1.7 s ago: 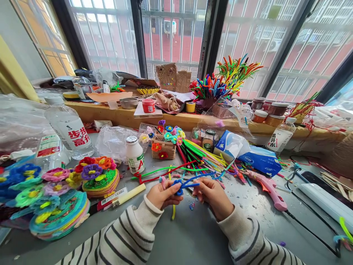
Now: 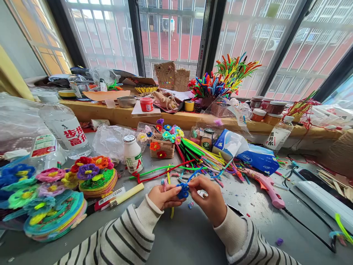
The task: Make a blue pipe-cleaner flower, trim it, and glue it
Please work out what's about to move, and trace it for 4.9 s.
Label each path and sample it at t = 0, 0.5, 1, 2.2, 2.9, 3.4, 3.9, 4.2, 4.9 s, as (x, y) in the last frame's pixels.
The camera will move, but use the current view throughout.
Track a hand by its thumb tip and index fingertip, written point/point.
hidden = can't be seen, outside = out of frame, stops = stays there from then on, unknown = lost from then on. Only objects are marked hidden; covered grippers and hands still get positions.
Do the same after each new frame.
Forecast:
left hand: (183, 188)/(183, 189) (184, 190)/(182, 190) (185, 191)/(182, 192) (180, 194)/(182, 191) (183, 188)/(180, 188) (184, 191)/(180, 191) (181, 198)/(187, 195) (182, 189)/(180, 188) (182, 191)/(178, 190)
right hand: (192, 188)/(188, 188) (190, 191)/(182, 193) (188, 186)/(189, 191) (187, 192)/(190, 196) (192, 187)/(187, 183) (189, 194)/(185, 196) (187, 191)/(194, 198) (191, 183)/(191, 187) (188, 192)/(183, 191)

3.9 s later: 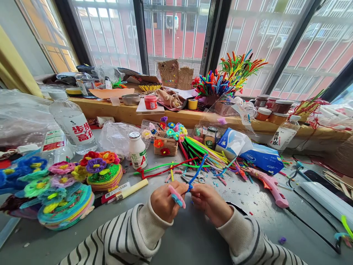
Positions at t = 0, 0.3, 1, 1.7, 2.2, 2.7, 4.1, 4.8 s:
blue pipe-cleaner flower: (190, 186) (185, 184) (185, 186) (190, 183) (186, 185) (187, 187) (185, 191) (185, 193)
left hand: (185, 194)/(190, 191) (186, 186)/(183, 184) (185, 187)/(182, 187) (185, 194)/(190, 188) (186, 186)/(183, 186) (188, 188)/(184, 187) (189, 195)/(187, 194) (187, 194)/(185, 195)
right hand: (190, 188)/(197, 195) (195, 180)/(194, 184) (192, 189)/(187, 187) (190, 189)/(193, 194) (192, 183)/(193, 187) (193, 184)/(194, 191) (189, 188)/(191, 192) (189, 188)/(192, 193)

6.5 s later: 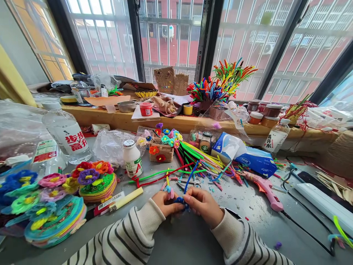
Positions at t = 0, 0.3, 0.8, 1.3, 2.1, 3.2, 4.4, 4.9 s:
blue pipe-cleaner flower: (181, 201) (181, 201) (181, 197) (179, 196) (179, 197) (171, 187) stops
thin metal needle tool: hidden hidden hidden hidden hidden (192, 183) (195, 177) (181, 203)
left hand: (186, 206)/(181, 206) (186, 206)/(180, 208) (185, 201)/(181, 203) (181, 190)/(181, 194) (182, 194)/(177, 195) (177, 185)/(172, 183) (176, 183)/(171, 183) (176, 184)/(168, 183)
right hand: (184, 196)/(188, 202) (184, 197)/(188, 204) (186, 190)/(186, 198) (185, 195)/(186, 199) (183, 197)/(184, 204) (203, 189)/(200, 189) (194, 186)/(196, 192) (176, 213)/(184, 215)

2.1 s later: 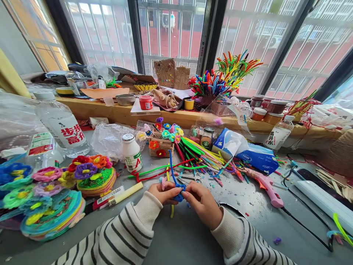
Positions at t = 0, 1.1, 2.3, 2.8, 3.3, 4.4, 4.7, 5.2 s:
blue pipe-cleaner flower: (179, 192) (171, 183) (172, 180) stops
thin metal needle tool: hidden (193, 179) (196, 173) (182, 198) (182, 195) stops
left hand: (182, 189)/(178, 190) (177, 181)/(173, 178) (177, 178)/(172, 178) (177, 180)/(169, 179) (176, 180)/(167, 179) (176, 180)/(171, 175) stops
right hand: (183, 192)/(185, 199) (204, 185)/(201, 185) (195, 181)/(197, 188) (177, 208)/(184, 211) (176, 208)/(187, 211) stops

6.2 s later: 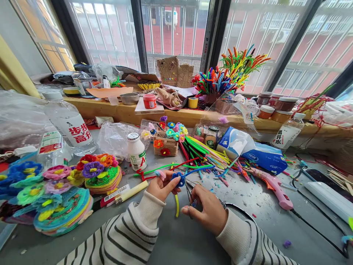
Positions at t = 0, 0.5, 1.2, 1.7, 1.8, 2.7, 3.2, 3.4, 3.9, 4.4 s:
right hand: (182, 211)/(193, 203) (183, 208)/(194, 207) (183, 208)/(194, 209) (186, 202)/(196, 207) (186, 202)/(195, 206) (182, 213)/(192, 211) (181, 212)/(191, 211) (181, 212)/(191, 211) (182, 212)/(191, 211) (181, 207)/(191, 210)

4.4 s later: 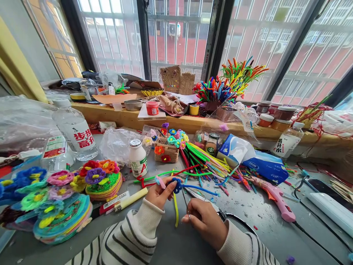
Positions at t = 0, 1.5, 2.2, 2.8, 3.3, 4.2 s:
thin metal needle tool: (186, 203) (205, 181) (188, 200) (188, 212) (187, 207) (187, 205)
left hand: (177, 183)/(180, 181) (178, 182)/(173, 178) (181, 188)/(175, 188) (181, 188)/(173, 192) (180, 187)/(172, 190) (180, 187)/(173, 189)
right hand: (180, 217)/(190, 219) (200, 189)/(199, 201) (186, 216)/(188, 221) (182, 219)/(187, 226) (182, 215)/(187, 227) (182, 215)/(192, 224)

